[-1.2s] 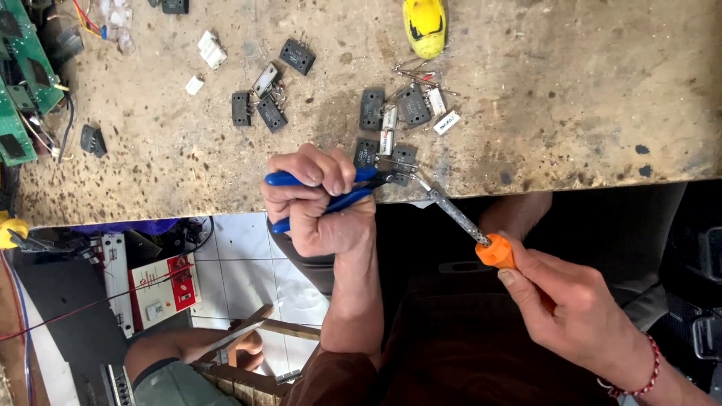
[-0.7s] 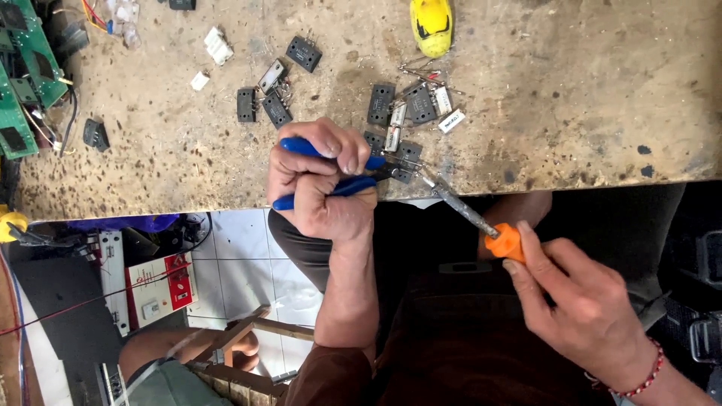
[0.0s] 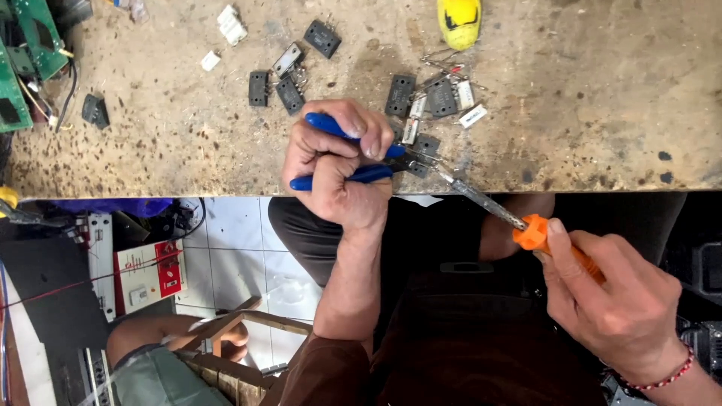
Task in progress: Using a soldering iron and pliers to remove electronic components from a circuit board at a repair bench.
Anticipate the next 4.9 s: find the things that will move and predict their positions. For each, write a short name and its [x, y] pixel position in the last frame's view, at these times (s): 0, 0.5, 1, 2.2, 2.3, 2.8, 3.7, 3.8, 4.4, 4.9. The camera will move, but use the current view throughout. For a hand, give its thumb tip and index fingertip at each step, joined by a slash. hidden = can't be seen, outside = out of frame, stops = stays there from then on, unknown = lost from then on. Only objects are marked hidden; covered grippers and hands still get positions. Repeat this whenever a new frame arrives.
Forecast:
blue-handled pliers: [361, 157] [357, 155] [355, 154] [361, 144] [363, 144] [375, 136] [372, 128] [366, 124] [335, 114] [321, 123]
orange-handled soldering iron: [530, 231] [534, 225] [534, 229] [540, 226] [539, 227] [537, 226] [529, 229] [528, 228] [545, 224] [564, 216]
black transistor pair with white resistors: [407, 117] [407, 117] [407, 117] [407, 117] [407, 117] [407, 117] [407, 117] [407, 117] [403, 89] [384, 113]
left hand: [357, 154]/[349, 160] [356, 153]/[345, 158] [355, 150]/[345, 154] [364, 144]/[355, 146] [367, 142]/[357, 146] [382, 131]/[378, 140] [379, 125]/[370, 127] [374, 125]/[364, 123] [326, 109]/[306, 110] [322, 120]/[312, 116]
right hand: [546, 239]/[547, 222] [549, 237]/[549, 220] [559, 235]/[545, 223] [563, 252]/[559, 211] [561, 257]/[557, 211] [560, 250]/[556, 213] [547, 250]/[549, 216] [548, 249]/[550, 215] [562, 245]/[573, 211] [579, 239]/[595, 203]

